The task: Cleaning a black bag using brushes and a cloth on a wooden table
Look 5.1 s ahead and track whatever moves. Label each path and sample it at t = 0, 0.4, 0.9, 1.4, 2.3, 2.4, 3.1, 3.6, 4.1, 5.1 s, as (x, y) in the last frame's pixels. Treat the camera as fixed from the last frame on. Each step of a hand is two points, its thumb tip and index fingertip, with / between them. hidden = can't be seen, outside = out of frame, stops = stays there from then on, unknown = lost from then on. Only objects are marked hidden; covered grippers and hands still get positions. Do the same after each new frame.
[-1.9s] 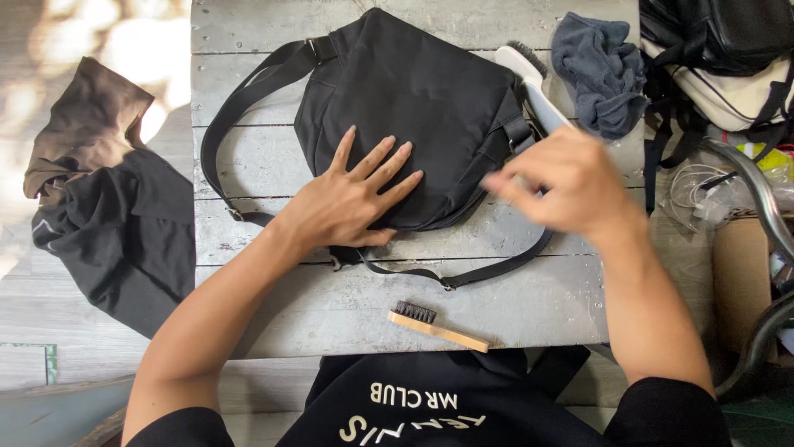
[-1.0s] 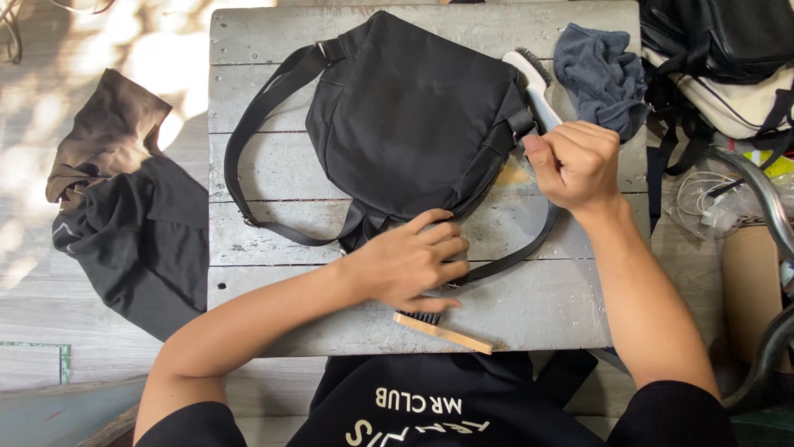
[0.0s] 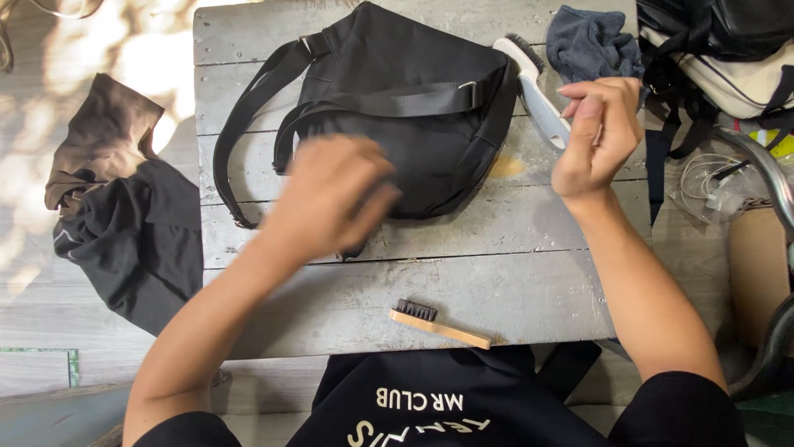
black sling bag: (404, 114) (408, 116) (379, 85) stops
small wooden brush: (438, 327) (438, 327) (439, 327) (436, 322) (484, 119) (469, 132) (501, 96) (469, 123) (467, 125) (492, 104)
left hand: (393, 191)/(389, 172) (444, 219)/(438, 154) (389, 194)/(397, 126) (421, 190)/(396, 109) (412, 185)/(396, 112) stops
right hand: (593, 102)/(561, 97) (519, 136)/(518, 149) (453, 345)/(489, 299) (459, 330)/(475, 317) (483, 131)/(493, 141) (472, 144)/(490, 150) (494, 109)/(505, 123) (474, 140)/(488, 140) (467, 140)/(480, 152) (480, 127)/(506, 132)

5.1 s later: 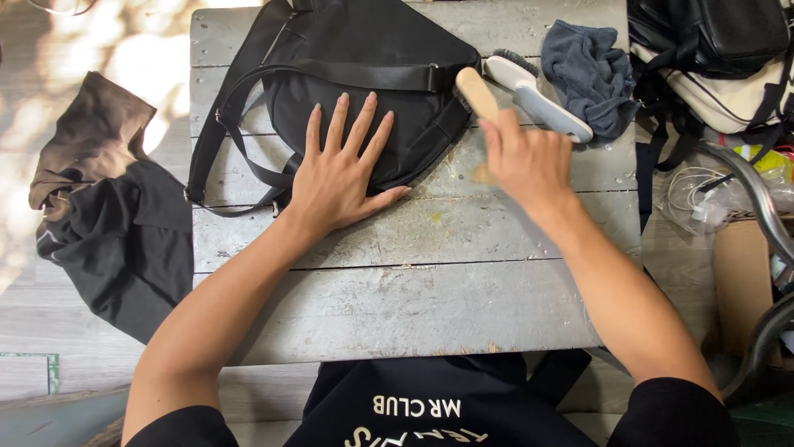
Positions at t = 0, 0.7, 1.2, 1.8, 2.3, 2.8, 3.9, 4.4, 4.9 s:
small wooden brush: (488, 109) (486, 107) (467, 128) (452, 147) (473, 128) (413, 193) (408, 257) stops
blue-gray cloth: (588, 78) (588, 78) (588, 78) (588, 78) (588, 78) (588, 78) (579, 67) (572, 12) (420, 163)
right hand: (476, 131)/(501, 137) (483, 125)/(499, 127) (464, 145)/(479, 154) (449, 168)/(463, 173) (470, 142)/(485, 154) (423, 209)/(432, 208) (570, 68)/(600, 34) (587, 31)/(583, 10) (425, 159)/(421, 163)

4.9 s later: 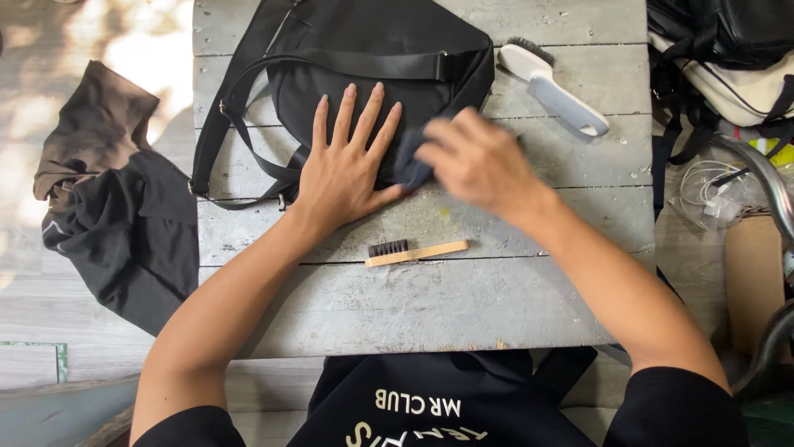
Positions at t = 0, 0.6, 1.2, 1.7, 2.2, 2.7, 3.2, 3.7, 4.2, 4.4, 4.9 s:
blue-gray cloth: (428, 155) (460, 142) (461, 118) (468, 111) (457, 150) (468, 63) (432, 137) (446, 109) (428, 140) (446, 108) (421, 142)
left hand: (412, 188)/(399, 107) (418, 182)/(416, 112) (420, 181)/(423, 120) (421, 181)/(424, 121) (414, 181)/(421, 120) (422, 182)/(425, 120) (422, 177)/(397, 142) (420, 176)/(416, 128) (419, 176)/(384, 150) (420, 178)/(419, 123) (420, 175)/(376, 160)
right hand: (434, 151)/(429, 155) (446, 130)/(438, 138) (459, 106)/(453, 114) (470, 100)/(461, 104) (418, 147)/(425, 155) (478, 79)/(474, 61) (439, 151)/(422, 140) (462, 112)/(444, 105) (439, 149)/(417, 142) (463, 113)/(447, 102) (437, 153)/(421, 141)

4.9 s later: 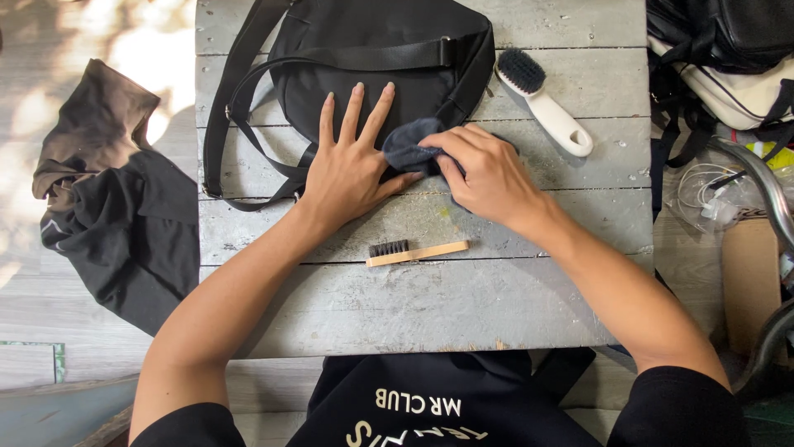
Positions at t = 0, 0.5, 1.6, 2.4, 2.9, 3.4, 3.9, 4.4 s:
black sling bag: (377, 72) (376, 72) (378, 71) (382, 39) (372, 103) (381, 113) (376, 103) (367, 101)
small wooden brush: (416, 252) (416, 252) (416, 253) (455, 191) (509, 160) (509, 133) (510, 116) (497, 109)
blue-gray cloth: (424, 145) (619, 12) (605, 68) stops
left hand: (422, 177)/(378, 163) (421, 176)/(421, 120) (409, 163)/(415, 122) (365, 114)/(373, 71) (259, 94)/(297, 116) (318, 158)/(310, 119) (422, 197)/(423, 116) (409, 177)/(413, 113)
right hand: (440, 156)/(424, 144) (633, 25)/outside (421, 265)/(427, 239) (457, 205)/(474, 192) (505, 171)/(512, 174) (509, 150)/(513, 168) (512, 129)/(510, 126) (501, 130)/(502, 84)

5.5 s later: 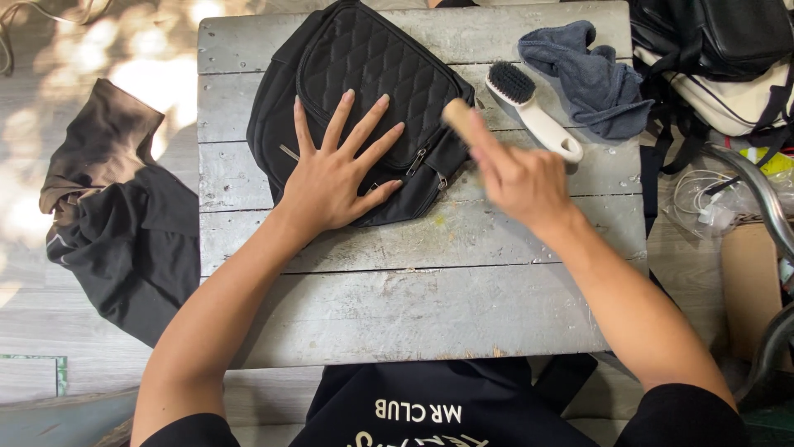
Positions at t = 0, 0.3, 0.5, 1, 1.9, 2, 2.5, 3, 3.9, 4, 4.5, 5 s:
black sling bag: (360, 115) (360, 115) (360, 115) (361, 114) (361, 115) (360, 114) (361, 115) (361, 114) (368, 115) (368, 115) (362, 116) (332, 70)
small wooden brush: (469, 130) (443, 166) (479, 126) (451, 157) (481, 120) (448, 159) (480, 113) (446, 159) (476, 122) (502, 113) (494, 117) (492, 114)
right hand: (477, 151)/(465, 111) (454, 184)/(437, 147) (477, 149)/(476, 106) (459, 178)/(451, 134) (479, 140)/(480, 97) (455, 177)/(447, 136) (488, 130)/(487, 85) (451, 177)/(439, 138) (475, 144)/(470, 99) (499, 129)/(516, 86) (498, 134)/(503, 128) (498, 132)/(499, 127)

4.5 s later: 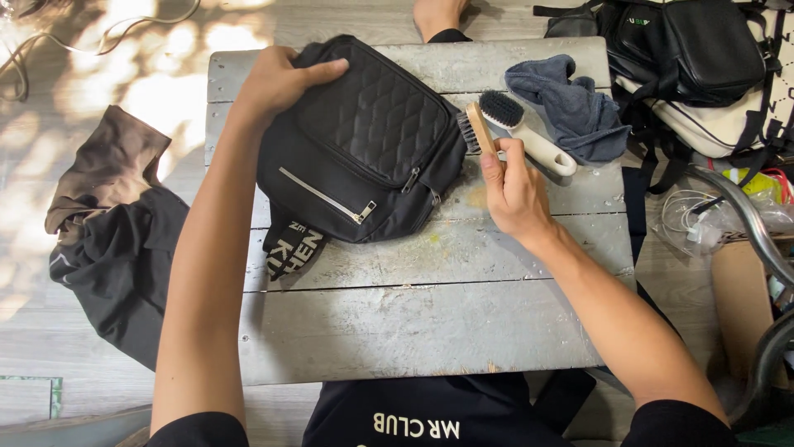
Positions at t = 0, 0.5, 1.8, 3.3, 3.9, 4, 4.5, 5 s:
black sling bag: (361, 140) (334, 99) (339, 159) (369, 155) (360, 143) stops
small wooden brush: (484, 142) (482, 139) (478, 142) (454, 163) (424, 207) (439, 184) (395, 239) (395, 248)
left hand: (345, 65)/(313, 81) (257, 128)/(228, 122) (308, 168)/(284, 169) (398, 220)/(391, 151) (390, 201)/(377, 137) (391, 196)/(376, 133) (390, 189)/(374, 129) (379, 173)/(375, 132)
right hand: (488, 157)/(493, 151) (488, 155)/(489, 150) (483, 158)/(486, 150) (463, 184)/(452, 155) (451, 205)/(422, 198) (445, 196)/(437, 179) (419, 237)/(387, 236) (407, 245)/(381, 246)

